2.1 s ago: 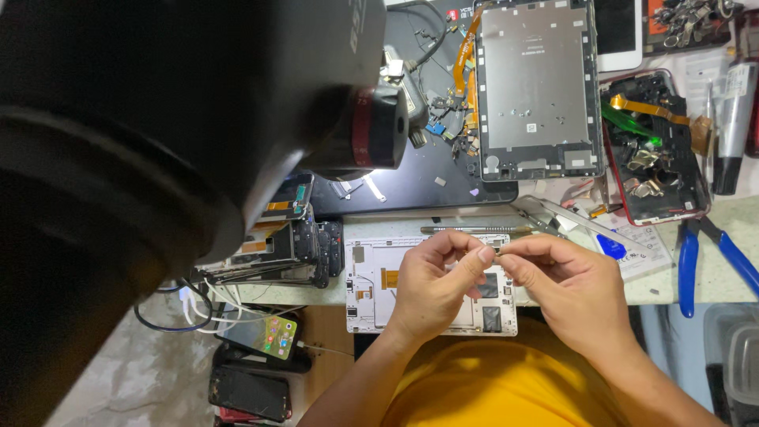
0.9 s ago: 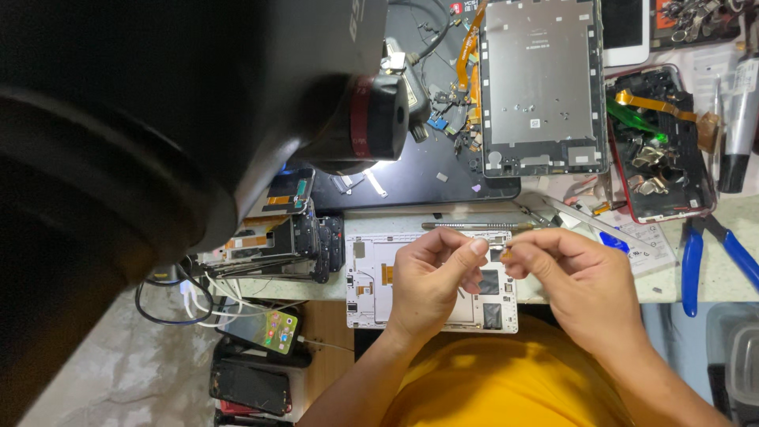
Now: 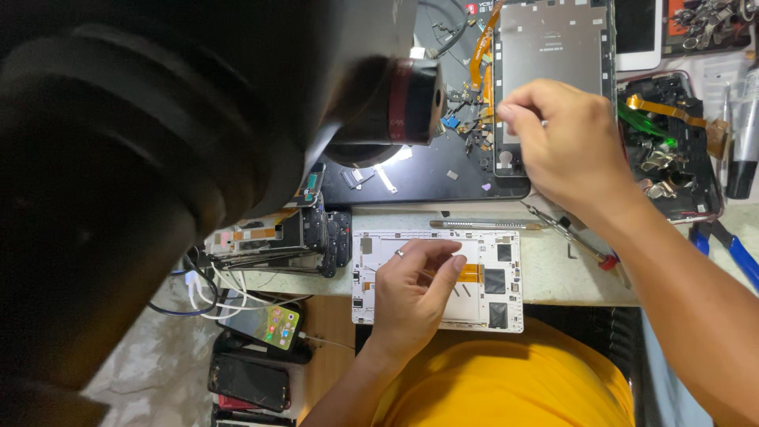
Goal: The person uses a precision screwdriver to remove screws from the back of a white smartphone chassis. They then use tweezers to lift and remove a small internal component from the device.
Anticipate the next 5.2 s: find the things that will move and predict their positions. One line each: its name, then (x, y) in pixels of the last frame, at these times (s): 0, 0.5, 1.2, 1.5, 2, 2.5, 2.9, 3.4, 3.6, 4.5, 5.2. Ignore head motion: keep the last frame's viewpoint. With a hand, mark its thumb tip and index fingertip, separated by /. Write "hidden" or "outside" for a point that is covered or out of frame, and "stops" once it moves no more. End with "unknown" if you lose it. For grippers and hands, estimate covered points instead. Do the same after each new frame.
white tablet chassis: (438, 280) (438, 280) (439, 284) (451, 290) (461, 286) (462, 286) (458, 280) (465, 284) (483, 275) (462, 288) (450, 283)
small orange flex cable component: (489, 116) (453, 129) stops
left hand: (459, 260)/(457, 250) (429, 256)/(430, 249) (471, 294)/(454, 264) (484, 301)/(469, 271) (405, 284)/(397, 283) (409, 319)/(424, 317) (396, 311)/(414, 302) (417, 249)/(430, 250) (448, 238)/(451, 228) (496, 328)/(482, 251) (468, 340)/(486, 254)
right hand: (513, 110)/(508, 111) (510, 181)/(519, 176) (528, 246)/(513, 228) (508, 245)/(493, 226) (541, 270)/(543, 261) (549, 318)/(555, 302) (530, 337)/(530, 325) (557, 304)/(559, 268) (543, 283)/(548, 237) (530, 314)/(535, 292) (542, 308)/(526, 276)

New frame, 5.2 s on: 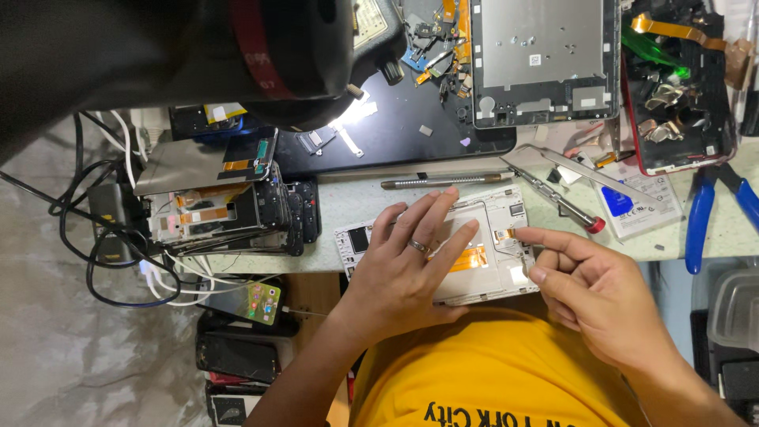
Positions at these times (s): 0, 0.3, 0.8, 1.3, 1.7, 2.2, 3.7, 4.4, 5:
white tablet chassis: (436, 251) (433, 252) (433, 253) (434, 252) (439, 247) (442, 250) (457, 246) (463, 228) (415, 282)
small piece of amber tape: (509, 234) (509, 234) (504, 236) (506, 236) (530, 231) (491, 235) hidden hidden hidden
left hand: (456, 313)/(473, 222) (460, 315)/(472, 224) (467, 295)/(471, 221) (466, 306)/(473, 222) (470, 300)/(477, 221) (462, 307)/(476, 226) (365, 282)/(352, 251) (388, 203)/(379, 175) (379, 208)/(372, 169)
right hand: (537, 275)/(521, 239) (529, 272)/(513, 239) (518, 250)/(517, 244) (517, 244)/(521, 241) (543, 245)/(537, 224) (497, 299)/(492, 242) (539, 289)/(530, 292) (549, 315)/(539, 287) (624, 227)/(617, 220)

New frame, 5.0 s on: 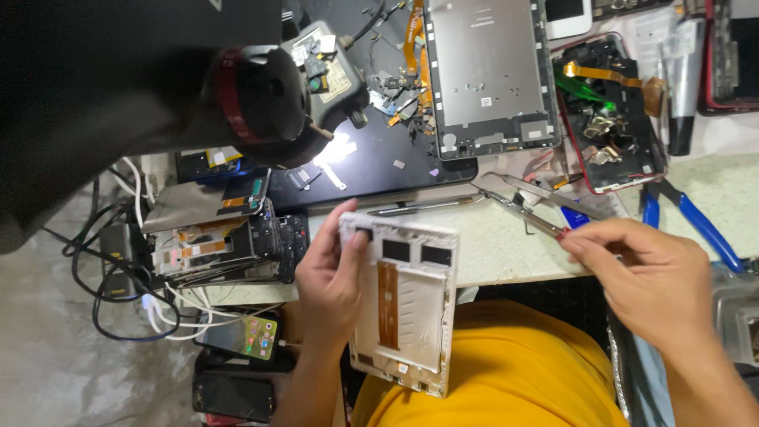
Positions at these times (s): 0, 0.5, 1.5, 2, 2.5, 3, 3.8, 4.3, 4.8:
white tablet chassis: (397, 304) (365, 326) (369, 303) (390, 284) (417, 265) (418, 265) (420, 257) stops
silver precision knife: (429, 205) (424, 205) (573, 170) (581, 224) (542, 249) (539, 255) (590, 289) (575, 287) (568, 291)
left hand: (360, 237)/(353, 203) (303, 292)/(293, 255) (322, 251)/(326, 226) (379, 229)/(383, 197) (454, 222)/(441, 194) (460, 230)/(461, 209) (480, 298)/(478, 217) (480, 300)/(480, 231) (480, 299)/(480, 231)
right hand: (578, 241)/(573, 236) (457, 228)/(447, 204) (511, 178)/(531, 160) (535, 207)/(534, 203) (539, 239)/(524, 215) (538, 234)/(525, 211) (539, 257)/(535, 247) (528, 257)/(528, 246) (523, 261)/(524, 247)

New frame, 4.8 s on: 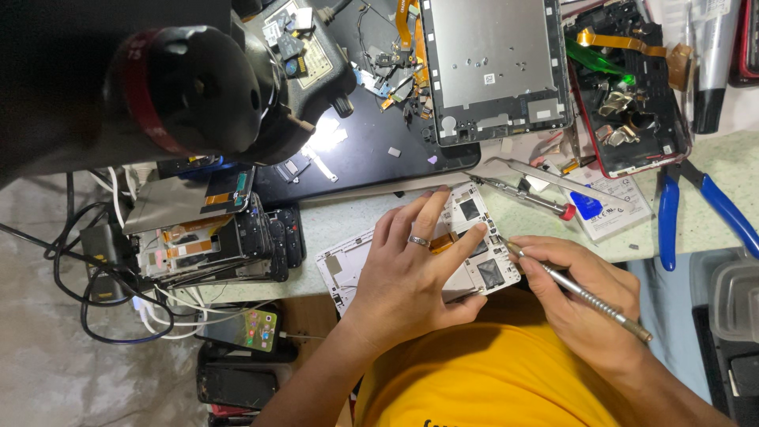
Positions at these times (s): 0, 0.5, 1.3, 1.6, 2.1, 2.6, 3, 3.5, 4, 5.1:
silver precision knife: (578, 291) (547, 312) (544, 300) (561, 286) (546, 227) (563, 216) (580, 215) (584, 240) (573, 255) (571, 263)
left hand: (481, 300)/(481, 229) (482, 300)/(481, 228) (478, 301)/(480, 230) (478, 303)/(479, 235) (478, 304)/(480, 233) (478, 304)/(482, 236) (479, 305)/(481, 234) (477, 307)/(486, 247) (474, 308)/(483, 247) (476, 306)/(481, 243)
right hand: (528, 259)/(530, 244) (510, 271)/(520, 258) (513, 272)/(515, 256) (514, 263)/(518, 250) (503, 245)/(509, 231) (505, 230)/(516, 235) (527, 227)/(531, 227) (600, 232)/(610, 220) (591, 265)/(586, 238) (571, 273)/(570, 249)

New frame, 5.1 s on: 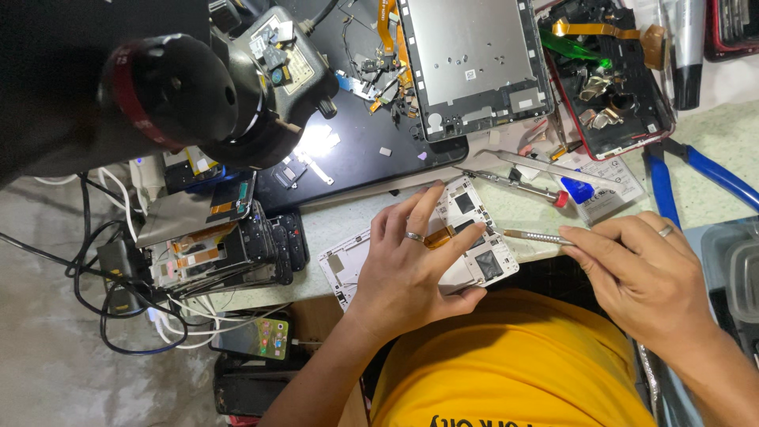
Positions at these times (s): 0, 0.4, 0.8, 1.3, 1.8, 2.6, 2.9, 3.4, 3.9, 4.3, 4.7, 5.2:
silver precision knife: (569, 242) (568, 246) (570, 240) (552, 230) (551, 220) (538, 212) stops
tiny black internal component: (491, 230) (491, 230) (491, 229) (485, 223) (478, 222) (490, 241) (505, 244) (540, 205) (540, 206) (526, 155) (506, 99) hidden
left hand: (481, 293)/(479, 230) (486, 284)/(466, 225) (490, 238)/(484, 224) (482, 226)/(475, 226) (475, 236)/(470, 231) (488, 251)/(484, 207) (481, 263)/(472, 224) (449, 273)/(455, 248) (464, 300)/(470, 273) (480, 262)/(469, 222) stops
right hand: (572, 253)/(567, 229) (563, 257)/(563, 234) (575, 249)/(578, 230) (558, 238)/(553, 214) (554, 229)/(553, 208) (500, 257)/(500, 239) (511, 249)/(516, 233) (544, 209)/(555, 193) (544, 212)/(554, 195) (536, 161)/(541, 141) (518, 103)/(515, 90) unknown

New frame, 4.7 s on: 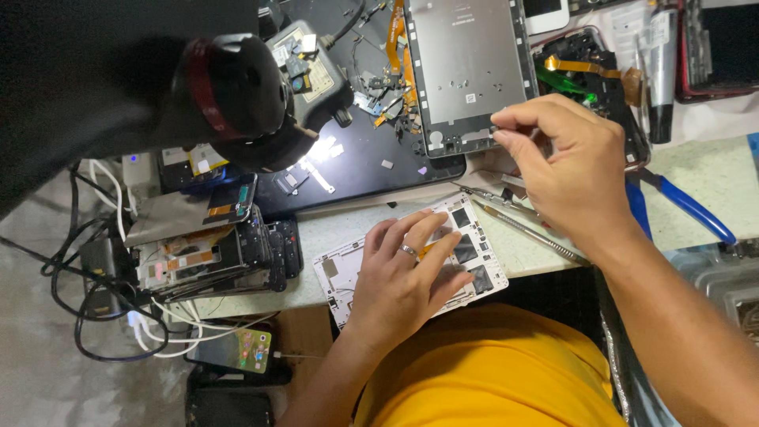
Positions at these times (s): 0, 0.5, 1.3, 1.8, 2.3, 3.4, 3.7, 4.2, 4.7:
silver precision knife: (534, 235) (534, 235) (534, 235) (506, 233) (511, 242) (509, 243) (499, 243) stops
left hand: (468, 279)/(454, 237) (466, 278)/(453, 236) (461, 271)/(449, 234) (436, 264)/(447, 236) (431, 273)/(442, 253) (429, 273)/(438, 253) (427, 273)/(437, 254) (421, 263)/(432, 254) (417, 258)/(426, 232)

